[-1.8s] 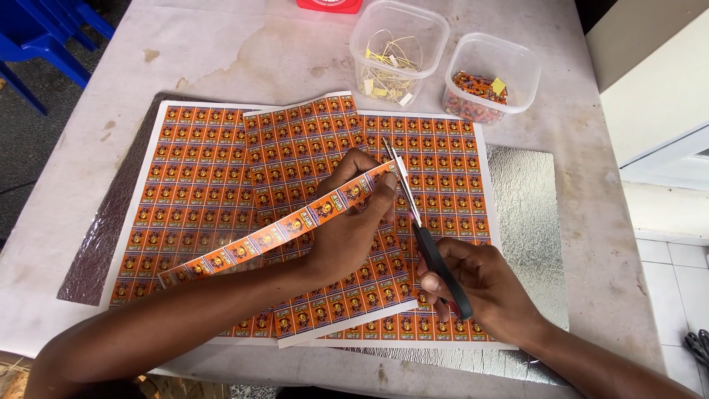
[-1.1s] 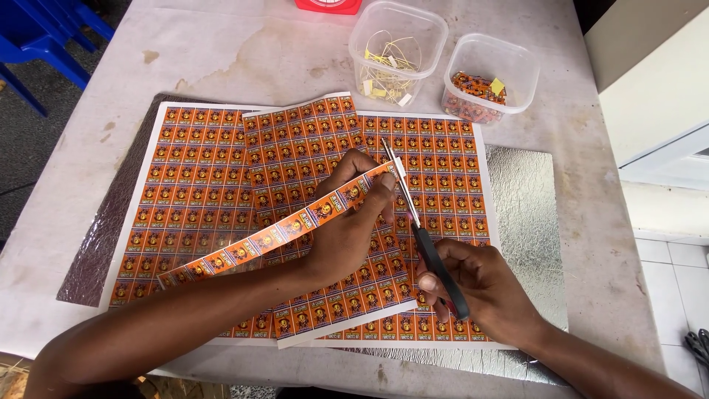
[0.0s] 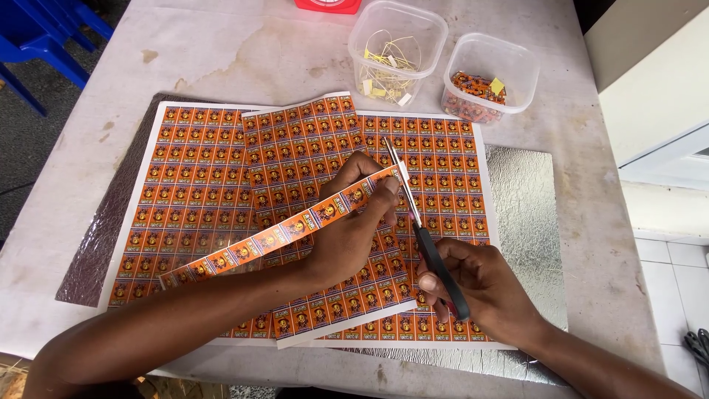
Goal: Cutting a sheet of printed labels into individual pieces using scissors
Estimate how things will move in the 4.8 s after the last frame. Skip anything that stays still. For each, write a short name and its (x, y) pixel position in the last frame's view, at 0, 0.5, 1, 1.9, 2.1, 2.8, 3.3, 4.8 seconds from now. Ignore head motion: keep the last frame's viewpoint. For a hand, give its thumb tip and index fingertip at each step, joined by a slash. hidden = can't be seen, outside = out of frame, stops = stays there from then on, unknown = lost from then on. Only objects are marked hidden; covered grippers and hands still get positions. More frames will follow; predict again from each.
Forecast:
black-handled scissors: (421, 229) (423, 231) (422, 230) (426, 224) (424, 228) (435, 223) (430, 220) (437, 219)
strip of orange printed labels: (285, 232) (286, 234) (286, 233) (294, 175) (310, 144) (325, 126) (335, 114) (341, 111)
left hand: (392, 182)/(386, 197) (397, 187)/(388, 199) (396, 184)/(388, 199) (399, 186)/(407, 220) (385, 181)/(383, 183) (393, 174)/(389, 188) (389, 174)/(389, 162) (392, 175)/(392, 180)
right hand: (419, 280)/(428, 283) (420, 281)/(426, 281) (419, 280)/(427, 282) (420, 274)/(423, 272) (420, 280)/(419, 276) (443, 274)/(437, 268) (434, 264)/(433, 268) (443, 265)/(439, 262)

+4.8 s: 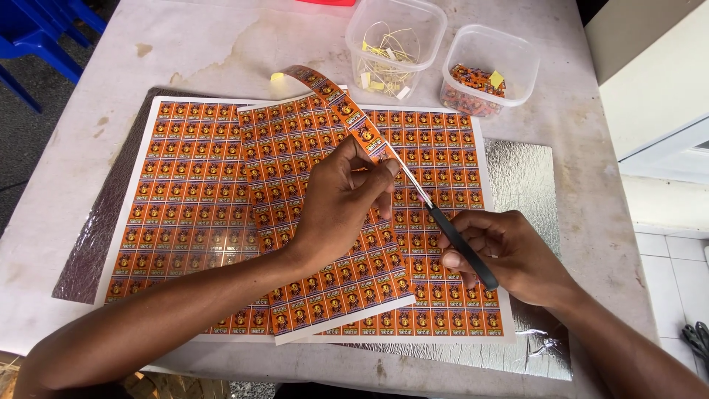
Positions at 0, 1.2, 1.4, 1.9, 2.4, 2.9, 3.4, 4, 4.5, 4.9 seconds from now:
strip of orange printed labels: (338, 103) (339, 102) (338, 102) (342, 100) (353, 108) (354, 109) stops
left hand: (390, 169)/(390, 173) (392, 169)/(390, 173) (392, 168)/(390, 173) (379, 159)/(378, 163) (390, 170)/(386, 177) (398, 170)/(380, 187) (396, 170)/(381, 186) (384, 159)/(375, 179) stops
right hand: (443, 259)/(439, 256) (444, 259)/(438, 256) (442, 258)/(439, 255) (439, 257)/(438, 252) (435, 264)/(429, 265) (430, 269)/(437, 266) stops

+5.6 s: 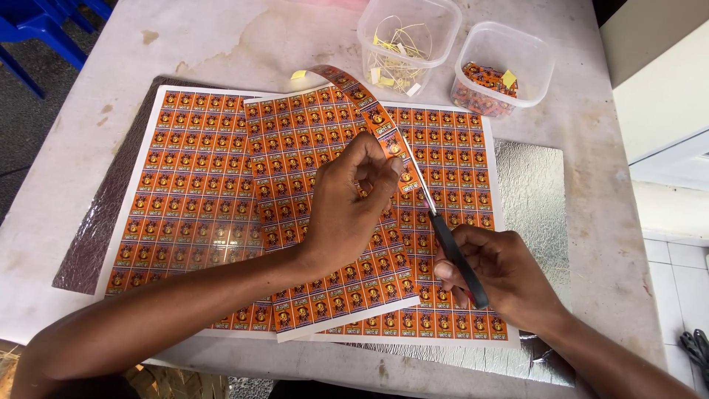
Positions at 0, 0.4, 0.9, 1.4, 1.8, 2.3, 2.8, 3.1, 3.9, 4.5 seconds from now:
strip of orange printed labels: (372, 112) (370, 112) (370, 112) (370, 113) (376, 119) (377, 119) (377, 119) (377, 119) (379, 124) (380, 125)
left hand: (400, 164)/(383, 185) (400, 163)/(387, 185) (400, 163)/(385, 184) (386, 151)/(386, 171) (399, 164)/(383, 186) stops

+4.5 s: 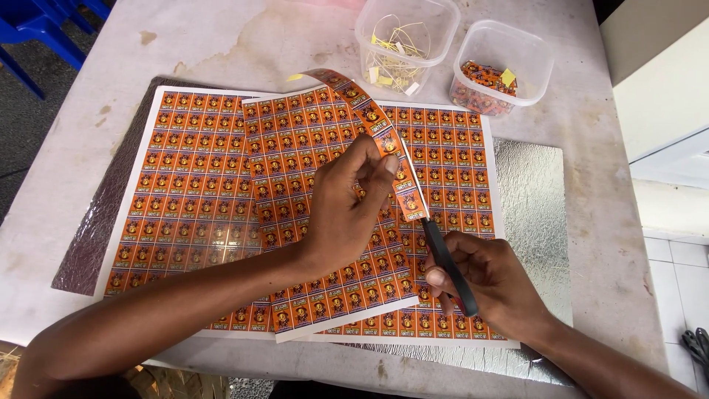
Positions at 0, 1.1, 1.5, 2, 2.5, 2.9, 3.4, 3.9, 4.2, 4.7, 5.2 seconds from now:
strip of orange printed labels: (378, 124) (389, 137) (389, 137) (388, 138) (386, 137) (376, 130) (390, 144) (389, 145) stops
left hand: (395, 164)/(382, 188) (402, 174)/(387, 199) (401, 175)/(386, 201) (400, 175)/(387, 199) (402, 176)/(390, 197) (386, 157)/(373, 176) (401, 172)/(386, 191) stops

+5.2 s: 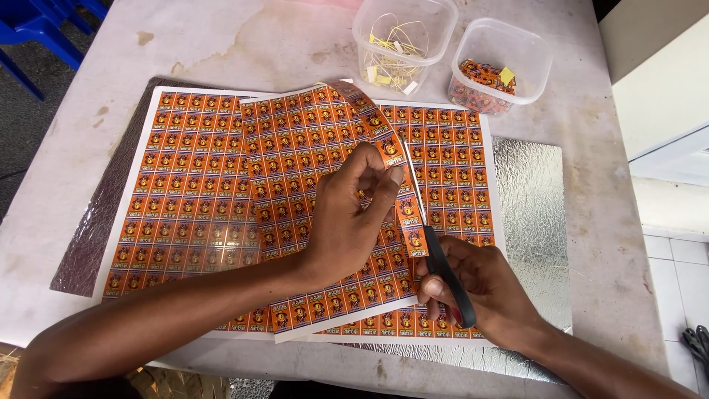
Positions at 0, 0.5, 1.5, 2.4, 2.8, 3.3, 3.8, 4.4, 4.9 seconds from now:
strip of orange printed labels: (390, 149) (389, 148) (388, 148) (398, 160) (398, 160) (398, 160) (393, 166) (394, 155) (393, 155)
left hand: (400, 172)/(384, 193) (400, 173)/(385, 194) (399, 171)/(383, 191) (408, 183)/(387, 204) (407, 183)/(392, 203) (406, 182)/(388, 202) (388, 164)/(378, 183) (396, 172)/(385, 190) (397, 172)/(384, 188)
right hand: (423, 284)/(420, 278) (421, 283)/(421, 279) (418, 281)/(421, 282) (422, 282)/(427, 290) (423, 280)/(430, 285) (422, 280)/(426, 284) (417, 282)/(426, 284) (420, 281)/(419, 295) (419, 281)/(426, 289)

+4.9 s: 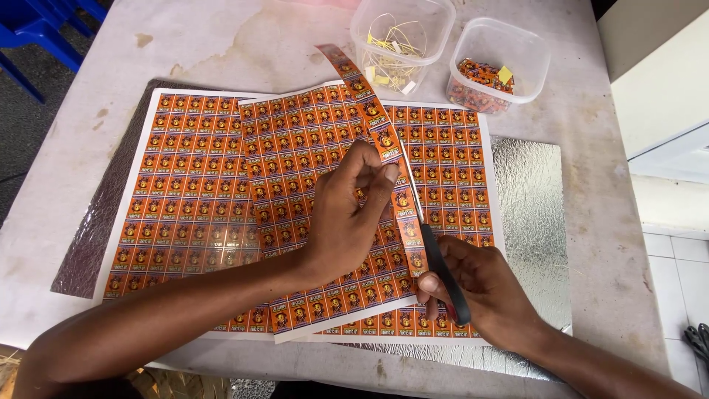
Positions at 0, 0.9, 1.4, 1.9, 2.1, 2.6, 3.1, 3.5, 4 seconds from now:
strip of orange printed labels: (390, 155) (389, 155) (399, 167) (399, 167) (400, 168) (400, 167) (398, 168) (398, 169) (390, 153)
left hand: (394, 171)/(382, 188) (392, 171)/(382, 189) (403, 183)/(390, 203) (402, 183)/(389, 201) (403, 184)/(388, 201) (402, 183)/(389, 201) (401, 183)/(388, 201) (394, 183)/(385, 198) (401, 183)/(381, 204)
right hand: (418, 281)/(424, 288) (416, 281)/(425, 287) (425, 284)/(414, 273) (421, 283)/(418, 283) (420, 282)/(418, 278) (419, 283)/(426, 288) (419, 283)/(428, 289) (417, 282)/(428, 287) (425, 288)/(406, 265)

